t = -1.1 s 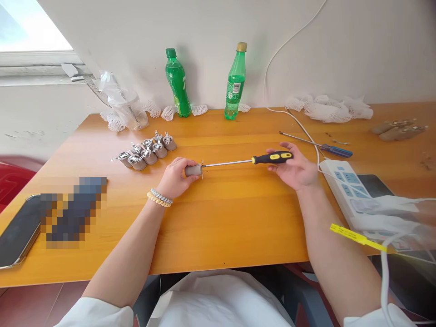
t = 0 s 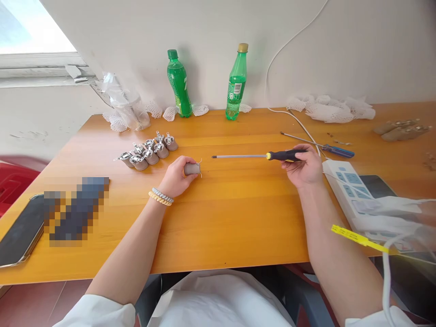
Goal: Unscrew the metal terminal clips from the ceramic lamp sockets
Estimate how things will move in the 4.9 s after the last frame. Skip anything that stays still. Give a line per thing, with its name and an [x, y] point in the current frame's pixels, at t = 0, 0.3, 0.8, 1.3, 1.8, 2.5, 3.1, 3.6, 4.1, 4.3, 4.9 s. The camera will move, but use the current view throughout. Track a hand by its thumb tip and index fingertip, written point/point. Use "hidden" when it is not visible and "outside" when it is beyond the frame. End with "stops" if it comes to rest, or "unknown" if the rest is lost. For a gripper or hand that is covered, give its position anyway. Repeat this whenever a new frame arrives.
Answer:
black and yellow screwdriver: [270, 156] [259, 160] [253, 162] [252, 163] [253, 162] [256, 163] stops
gray ceramic lamp socket: [192, 169] [196, 171] [194, 171] [195, 172] [197, 172] [199, 173] [198, 173] [197, 177] [199, 179] stops
small metal terminal clip: [201, 169] [202, 171] [200, 171] [201, 173] [202, 173] [205, 173] [205, 174] [204, 177] [206, 180] stops
left hand: [197, 174]/[195, 164] [199, 176]/[201, 164] [202, 177]/[199, 165] [202, 178]/[198, 167] [201, 176]/[202, 165] [205, 177]/[204, 166] [205, 177]/[205, 167] [203, 180]/[204, 170] [204, 183]/[207, 173] [201, 186]/[207, 176] [204, 185]/[204, 177]
right hand: [293, 154]/[296, 150] [281, 157]/[286, 153] [274, 159]/[277, 155] [273, 159]/[276, 156] [274, 158]/[278, 156] [279, 159]/[281, 156] [278, 160]/[282, 156] [283, 148]/[278, 155] [284, 153]/[279, 150] [280, 153]/[280, 153] [287, 154]/[280, 152]

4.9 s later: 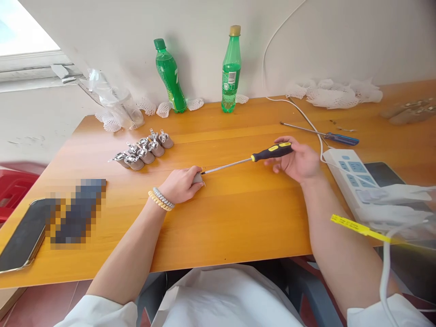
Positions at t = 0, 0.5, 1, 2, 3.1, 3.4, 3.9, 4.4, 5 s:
right hand: [286, 145]/[279, 143] [284, 148]/[279, 138] [279, 149]/[278, 144] [283, 154]/[287, 145] [282, 144]/[276, 143] [285, 142]/[276, 143] [282, 146]/[274, 141] [278, 145]/[276, 146] [284, 143]/[277, 144]

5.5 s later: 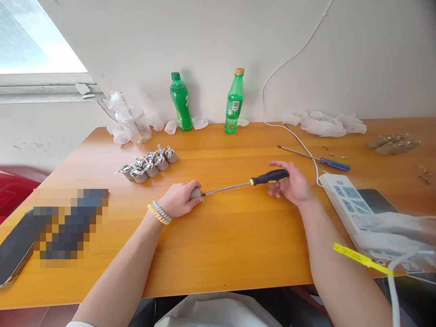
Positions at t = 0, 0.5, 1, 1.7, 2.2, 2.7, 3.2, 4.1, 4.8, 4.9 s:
left hand: [200, 198]/[199, 189] [200, 197]/[199, 188] [200, 198]/[198, 189] [201, 197]/[198, 188] [202, 198]/[199, 188] [203, 199]/[200, 188] [202, 197]/[198, 188] [202, 198]/[201, 187] [204, 189]/[206, 188] [204, 189]/[205, 191]
right hand: [283, 166]/[272, 166] [279, 170]/[276, 163] [277, 166]/[273, 165] [276, 167]/[272, 168] [276, 172]/[281, 169] [273, 171]/[279, 169] [278, 167]/[273, 167] [277, 170]/[272, 162] [277, 169]/[279, 169] [279, 169]/[282, 168]

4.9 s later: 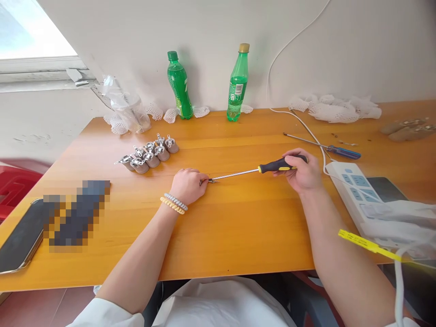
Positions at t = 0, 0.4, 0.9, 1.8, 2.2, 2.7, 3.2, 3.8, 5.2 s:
black and yellow screwdriver: [261, 169] [273, 160] [269, 155] [268, 156] [277, 150] [278, 149] [276, 150] [276, 151] [280, 150]
gray ceramic lamp socket: [201, 182] [189, 174] [192, 168] [184, 168] [201, 149] [213, 150] stops
small metal terminal clip: [211, 181] [210, 180] [210, 180] [210, 180] [210, 180] [210, 180] [210, 180] [210, 180] [223, 179]
left hand: [206, 179]/[208, 181] [198, 174]/[197, 165] [201, 174]/[196, 163] [184, 154]/[187, 164] [209, 154]/[203, 145] [220, 155]/[212, 140] [150, 199]/[147, 194] [180, 175]/[180, 172] [208, 178]/[206, 170]
right hand: [286, 157]/[289, 156] [301, 150]/[304, 153] [295, 150]/[297, 153] [297, 147]/[296, 152] [307, 147]/[304, 153] [310, 146]/[307, 152] [306, 148]/[305, 152] [307, 149]/[306, 153] [309, 148]/[308, 153]

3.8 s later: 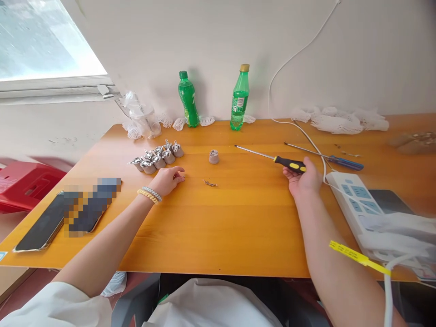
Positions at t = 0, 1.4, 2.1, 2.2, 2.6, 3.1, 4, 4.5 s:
black and yellow screwdriver: [275, 159] [278, 158] [265, 157] [264, 158] [277, 154] [269, 167] [265, 169] [260, 168]
gray ceramic lamp socket: [169, 157] [169, 157] [167, 154] [169, 153] [175, 156] [204, 173] stops
small metal terminal clip: [211, 183] [222, 182] stops
left hand: [183, 177]/[184, 175] [208, 180]/[207, 173] [172, 159]/[164, 152] [175, 158]/[167, 153] [181, 159]/[176, 151] [211, 178]/[207, 167] [214, 183]/[206, 175] [205, 180]/[208, 173]
right hand: [305, 158]/[303, 162] [306, 157]/[306, 162] [277, 164]/[289, 160] [273, 168]/[286, 161] [302, 153]/[307, 158] [294, 160]/[296, 161] [289, 159]/[292, 161] [284, 156]/[287, 161]

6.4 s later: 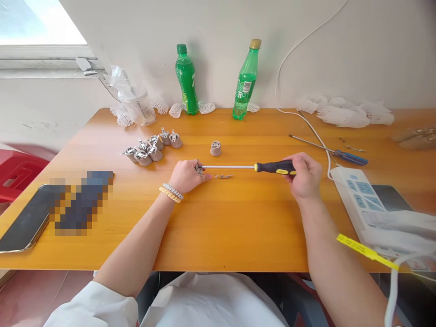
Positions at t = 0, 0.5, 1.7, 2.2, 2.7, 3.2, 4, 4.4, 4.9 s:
left hand: [210, 175]/[202, 172] [207, 176]/[203, 173] [201, 173]/[199, 173] [199, 173]/[200, 173] [196, 173]/[200, 173] stops
right hand: [296, 154]/[286, 162] [296, 164]/[293, 156] [290, 162]/[288, 154] [296, 155]/[287, 157] [296, 155]/[286, 152] [290, 161]/[287, 149] [290, 159]/[285, 153] [292, 161]/[287, 151] [287, 163]/[286, 152]

